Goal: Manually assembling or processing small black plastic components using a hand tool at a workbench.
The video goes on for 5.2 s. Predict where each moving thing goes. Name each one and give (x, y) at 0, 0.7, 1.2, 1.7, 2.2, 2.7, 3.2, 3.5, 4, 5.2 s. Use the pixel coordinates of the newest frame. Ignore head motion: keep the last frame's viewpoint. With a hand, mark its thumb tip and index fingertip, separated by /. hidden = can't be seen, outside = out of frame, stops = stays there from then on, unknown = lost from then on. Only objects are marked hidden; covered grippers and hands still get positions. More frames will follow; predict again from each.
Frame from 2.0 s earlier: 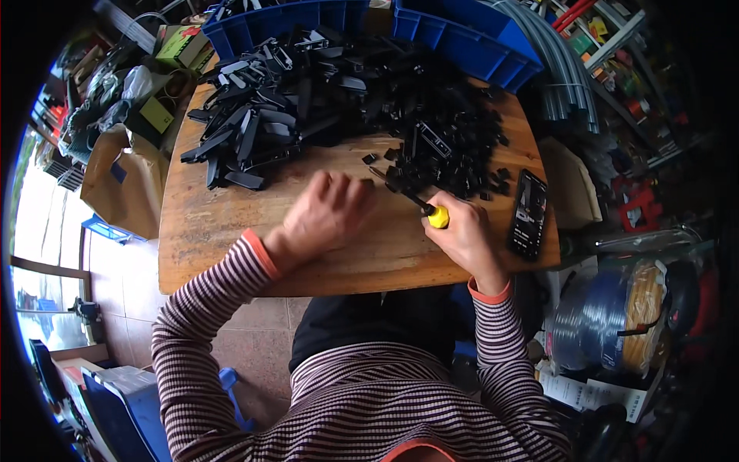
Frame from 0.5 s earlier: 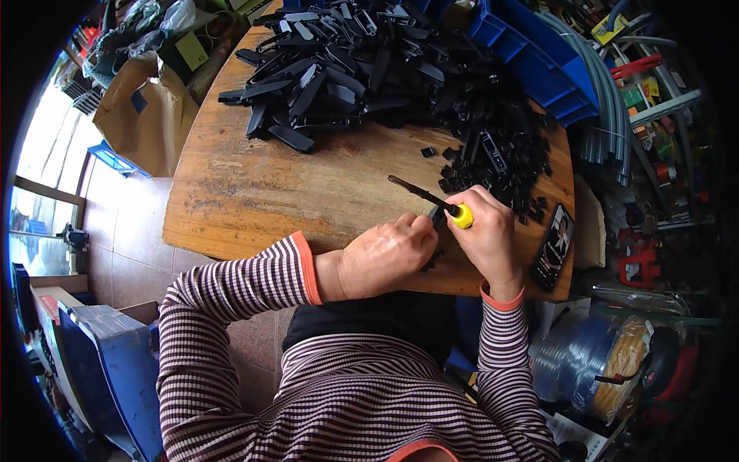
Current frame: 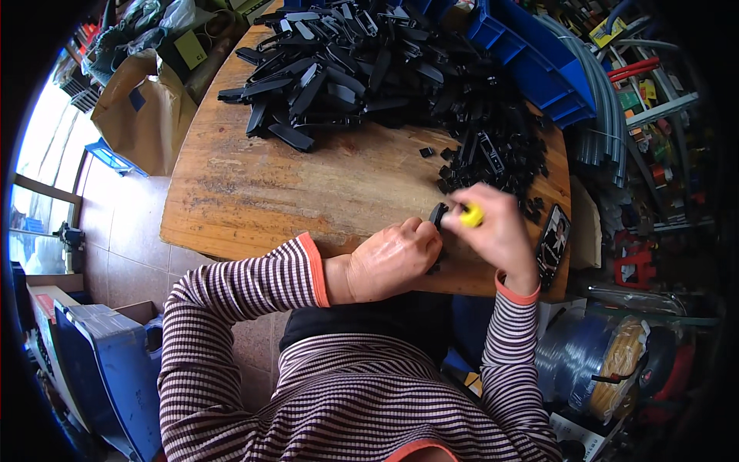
yellow and black screwdriver: (468, 214) (484, 185) (511, 200) (538, 207) (520, 229) (581, 339) (609, 368) (594, 354) (565, 339) (471, 167)
long black plastic housing: (435, 234) (448, 221) outside hidden hidden hidden hidden hidden hidden hidden
long black plastic housing: hidden hidden hidden hidden hidden (445, 182) (481, 189) (490, 195) (492, 203) (437, 193)
left hand: (418, 266)/(428, 242) (440, 228)/(461, 212) outside (453, 48)/(473, 45) (457, 171)/(468, 166) (439, 184)/(461, 172) (469, 195)/(490, 183) (484, 199)/(502, 189) (487, 211)/(499, 196) (418, 234)/(441, 216)
right hand: (458, 201)/(463, 196) (477, 188)/(487, 177) (503, 206)/(511, 192) (522, 208)/(530, 195) (515, 235)/(525, 225) (577, 327)/(578, 329) (607, 353)/(605, 357) (592, 349)/(589, 354) (559, 334)/(556, 333) (459, 169)/(475, 169)

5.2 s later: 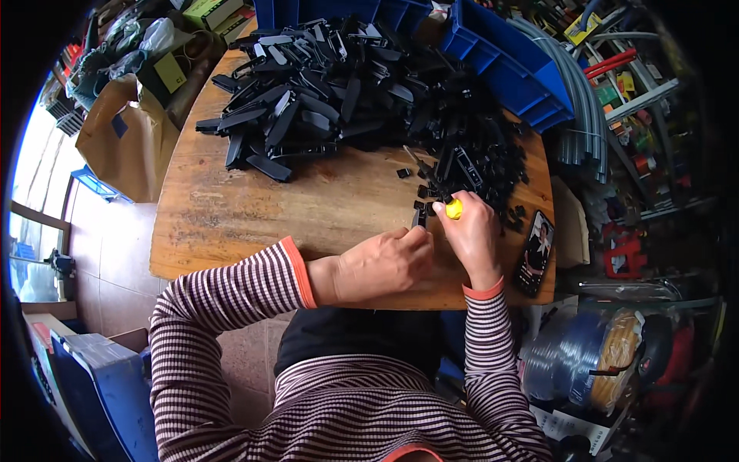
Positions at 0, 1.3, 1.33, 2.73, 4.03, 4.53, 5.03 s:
yellow and black screwdriver: (449, 202) (440, 220) (439, 221) (461, 223) (445, 233) (436, 234) (467, 211)
long black plastic housing: (417, 231) (414, 232) (414, 232) (354, 171) hidden hidden hidden
left hand: (400, 271)/(422, 253) (395, 272)/(414, 255) (395, 273)/(413, 256) (338, 185)/(349, 167) (403, 272)/(425, 254) (399, 279)/(418, 260) (396, 277)/(414, 259)
right hand: (438, 205)/(453, 203) (430, 223)/(433, 211) (429, 223)/(432, 211) (451, 225)/(458, 219) (437, 232)/(440, 224) (433, 228)/(434, 220) (440, 212)/(445, 205)

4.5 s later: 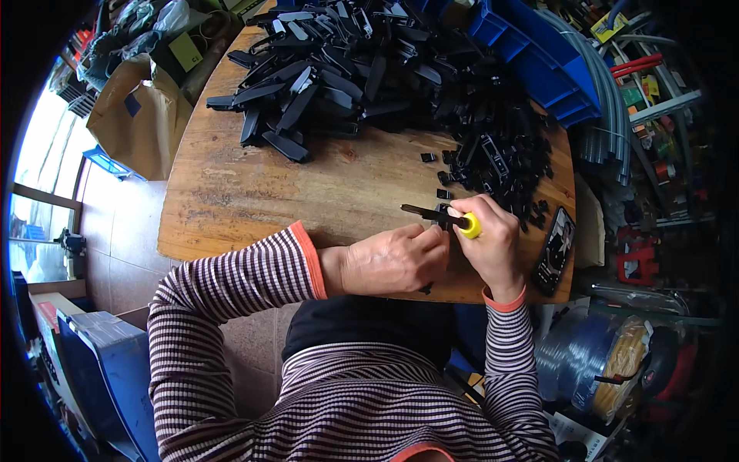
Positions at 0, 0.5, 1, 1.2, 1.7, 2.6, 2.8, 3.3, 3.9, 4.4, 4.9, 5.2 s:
yellow and black screwdriver: (461, 222) (498, 198) (469, 193) (454, 202) (498, 234) (494, 210) (482, 208) (439, 202) (521, 180) (462, 172) (462, 200) (482, 209)
long black plastic housing: (434, 245) (434, 240) (426, 253) (348, 174) hidden hidden hidden hidden hidden hidden hidden hidden
long black plastic housing: hidden hidden hidden hidden hidden (434, 235) (432, 233) (419, 229) (424, 236) (406, 227) (603, 42) hidden
left hand: (417, 268)/(440, 248) (414, 266)/(435, 247) (408, 258)/(430, 242) (344, 185)/(359, 162) (372, 183)/(388, 168) (418, 251)/(441, 239) (416, 252)/(439, 238) (404, 249)/(420, 234) (404, 259)/(427, 243) (420, 230)/(435, 186) (583, 44)/(585, 30) (485, 86)/(497, 84)
right hand: (457, 215)/(459, 206) (468, 197)/(475, 190) (457, 188)/(461, 180) (449, 208)/(450, 191) (475, 239)/(482, 227) (469, 205)/(478, 199) (463, 200)/(472, 196) (435, 196)/(442, 187) (461, 156)/(466, 162) (456, 182)/(463, 164) (472, 202)/(473, 188) (481, 210)/(484, 191)

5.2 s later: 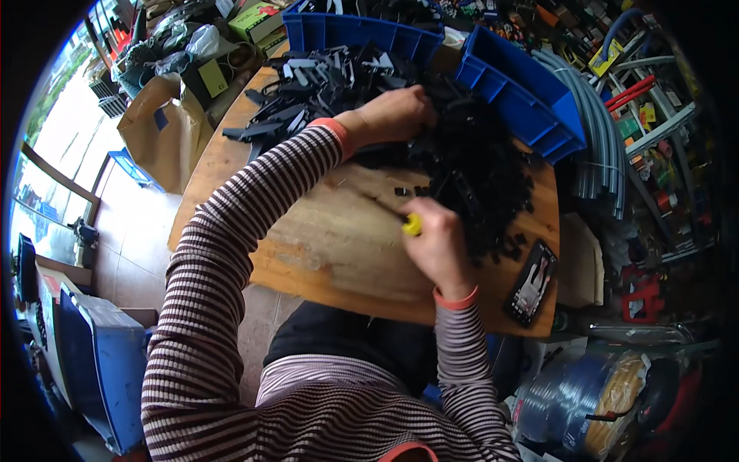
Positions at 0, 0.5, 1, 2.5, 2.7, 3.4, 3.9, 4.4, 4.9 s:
yellow and black screwdriver: (406, 221) (438, 238) (389, 228) (378, 188) (379, 183) (397, 210) (419, 194) (441, 208) (433, 204)
long black plastic housing: hidden (367, 255) (371, 242) (278, 223) hidden hidden hidden hidden hidden
long black plastic housing: hidden hidden hidden hidden (333, 246) (375, 237) (376, 237) (384, 249) hidden
left hand: (421, 123)/(434, 120) (373, 246)/(389, 245) (351, 268)/(370, 262) (272, 222)/(278, 214) (322, 274)/(331, 268) (368, 255)/(374, 245) (359, 257)/(374, 247) (377, 241)/(396, 236) (398, 203)/(404, 184)
right hand: (407, 222)/(406, 205) (409, 234)/(415, 228) (384, 228)/(386, 223) (379, 194)/(380, 183) (383, 194)/(385, 184) (384, 210)/(392, 204) (395, 197)/(399, 195) (425, 206)/(435, 199) (427, 212)/(434, 205)

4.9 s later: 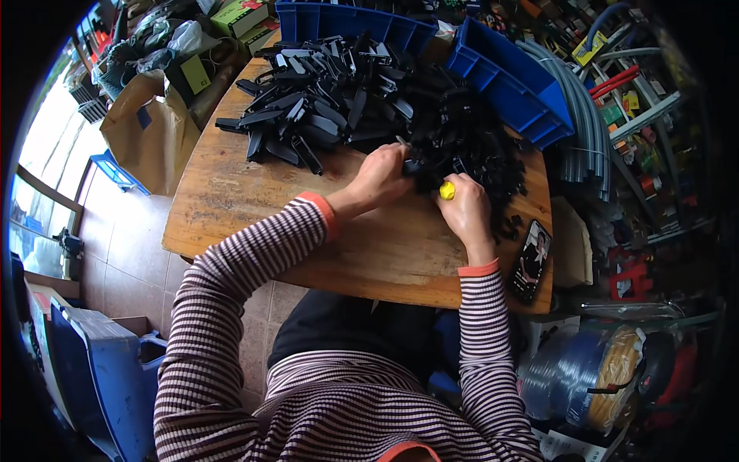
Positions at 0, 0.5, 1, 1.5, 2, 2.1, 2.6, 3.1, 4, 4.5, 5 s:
yellow and black screwdriver: (445, 186) (476, 197) (452, 214) (451, 215) (437, 214) (434, 213) (430, 215) (412, 205) (450, 200) (469, 201) (468, 211)
long black plastic housing: hidden hidden (395, 239) (387, 217) (383, 206) (383, 204) (394, 235) (391, 232) (410, 91) hidden hidden
small black plastic clip: hidden hidden (433, 214) (433, 214) (419, 214) (417, 214) (410, 213) hidden hidden hidden hidden
left hand: (411, 186)/(416, 168) (410, 166)/(404, 153) (371, 215)/(378, 204) (364, 220)/(371, 206) (369, 214)/(378, 199) (368, 212)/(374, 197) (376, 254)/(391, 244) (376, 255)/(388, 245) (436, 90)/(444, 93) (462, 91)/(468, 85) (402, 266)/(430, 252)
right hand: (440, 193)/(445, 187) (459, 204)/(463, 202) (433, 216)/(442, 211) (432, 220)/(442, 213) (420, 217)/(427, 210) (419, 216)/(426, 209) (414, 217)/(423, 209) (406, 205)/(407, 198) (450, 206)/(453, 196) (473, 202)/(475, 194) (453, 204)/(459, 202)

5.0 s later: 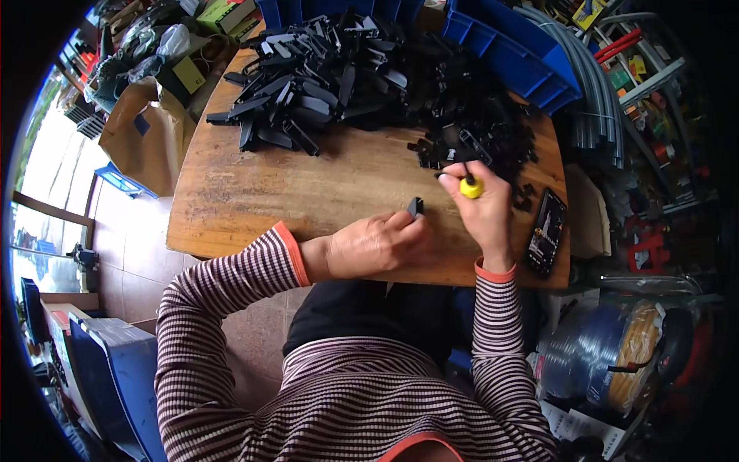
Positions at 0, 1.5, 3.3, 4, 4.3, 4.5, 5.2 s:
yellow and black screwdriver: (470, 181) (438, 159) (460, 166) (407, 179) (400, 185) (402, 186) (418, 152)
long black plastic housing: (415, 218) (382, 216) hidden hidden hidden hidden hidden
long black plastic housing: hidden hidden hidden (393, 195) (389, 197) (387, 195) (382, 175)
left hand: (401, 245)/(430, 228) (382, 245)/(404, 229) (377, 155)/(402, 140) (379, 228)/(392, 215) (373, 227)/(386, 215) (371, 228)/(385, 216) (367, 182)/(389, 162)
right hand: (452, 175)/(459, 171) (430, 158)/(436, 154) (444, 172)/(449, 160) (405, 177)/(406, 171) (401, 185)/(396, 175) (396, 179)/(394, 172) (407, 158)/(422, 152)

